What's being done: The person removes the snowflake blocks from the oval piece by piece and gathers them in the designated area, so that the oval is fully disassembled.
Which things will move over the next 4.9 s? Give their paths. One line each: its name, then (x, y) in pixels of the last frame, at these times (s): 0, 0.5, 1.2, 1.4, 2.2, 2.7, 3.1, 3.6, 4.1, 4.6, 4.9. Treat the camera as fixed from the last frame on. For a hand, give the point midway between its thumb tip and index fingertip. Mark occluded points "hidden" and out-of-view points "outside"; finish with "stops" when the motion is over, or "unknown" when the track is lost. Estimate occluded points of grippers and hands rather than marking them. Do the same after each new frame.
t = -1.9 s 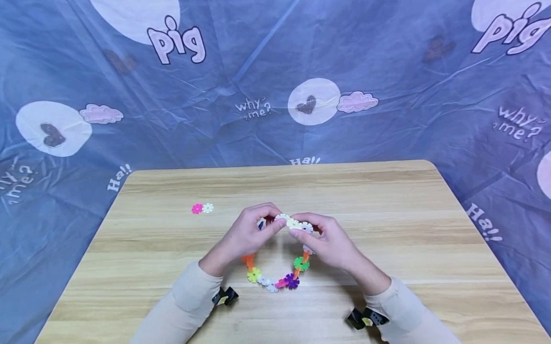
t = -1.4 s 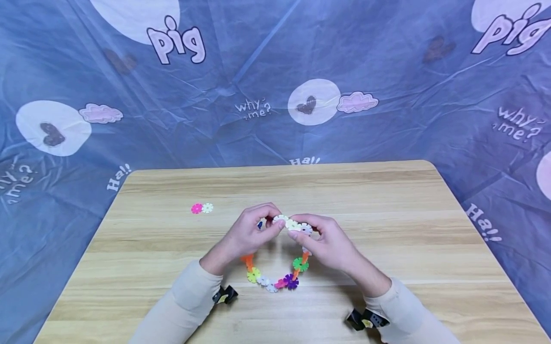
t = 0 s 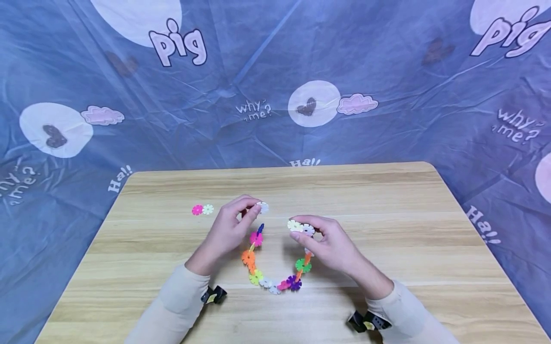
white snowflake block: (263, 208) (250, 204) (236, 206) (233, 206) (222, 210) stops
left hand: (266, 210) (250, 205) (235, 206) (233, 206) (221, 210) (218, 209) (216, 207) (232, 210) (254, 217) (268, 223) (276, 227)

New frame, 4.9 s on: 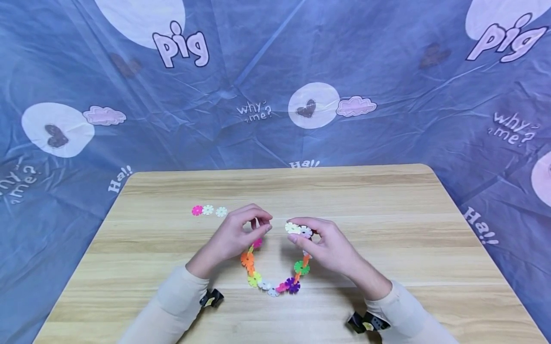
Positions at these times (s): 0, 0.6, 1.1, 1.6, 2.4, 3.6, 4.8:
multicolored snowflake block chain: (272, 290) (272, 290) (272, 290) (274, 290) (282, 295) (292, 299) (292, 302)
white snowflake block: (291, 227) (290, 227) (290, 229) (286, 225) (281, 225) (279, 228) (276, 229)
white snowflake block: (305, 231) (303, 231) (303, 232) (297, 227) (293, 225) stops
left hand: (276, 227) (285, 232) (291, 234) (286, 228) (288, 228) (287, 229) (282, 230)
right hand: (294, 232) (292, 233) (290, 233) (296, 239) stops

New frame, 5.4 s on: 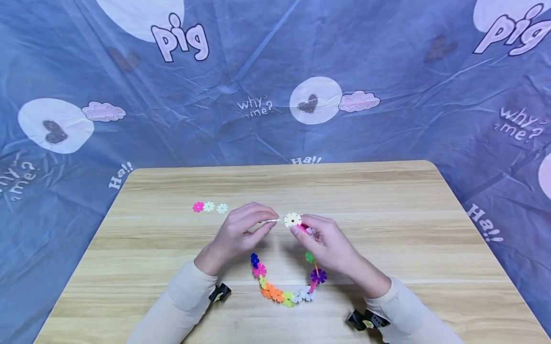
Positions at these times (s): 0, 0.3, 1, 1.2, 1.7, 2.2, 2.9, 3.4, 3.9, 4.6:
white snowflake block: (272, 221) (263, 209) (248, 201) (245, 201) (238, 203) (237, 203) (236, 205) stops
left hand: (281, 224) (270, 213) (251, 201) (247, 201) (240, 201) (238, 202) (238, 204) (236, 205) (239, 207) (261, 214)

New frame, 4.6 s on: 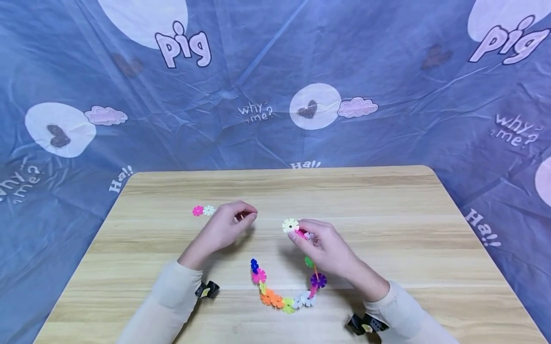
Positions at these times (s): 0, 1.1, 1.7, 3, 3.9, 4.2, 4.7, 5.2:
white snowflake block: (291, 226) (286, 227) (285, 232) (277, 228) (275, 229) (272, 224) (263, 221) (244, 220)
pink snowflake block: (300, 233) (296, 235) (296, 239) (288, 232) stops
left hand: (260, 217) (284, 232) (291, 241) (285, 237) (282, 238) (278, 231) (268, 224) (245, 219)
right hand: (299, 243) (290, 241) (288, 244) (291, 239) stops

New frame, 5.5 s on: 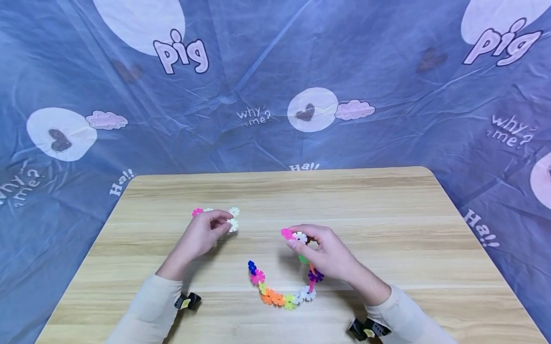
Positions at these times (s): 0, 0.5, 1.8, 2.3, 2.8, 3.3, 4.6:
white snowflake block: (232, 226) (219, 227) (197, 225) stops
left hand: (234, 224) (221, 227) (195, 227) (207, 220) (237, 225) (264, 231) (284, 239)

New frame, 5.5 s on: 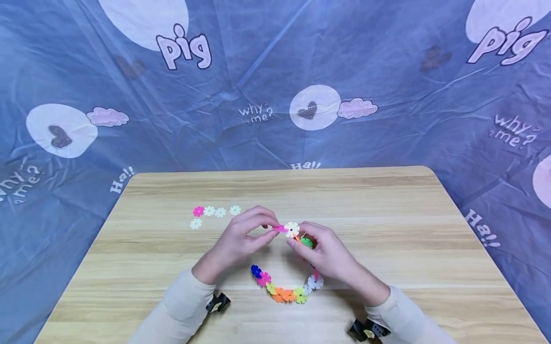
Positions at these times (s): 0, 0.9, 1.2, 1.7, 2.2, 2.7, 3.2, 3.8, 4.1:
pink snowflake block: (280, 229) (276, 234) (274, 235) (274, 233) (277, 237) (274, 240) (273, 237) (267, 233) (259, 229)
left hand: (283, 233) (283, 238) (281, 238) (283, 236) (285, 240) (284, 242) (283, 241) (274, 237) (266, 233)

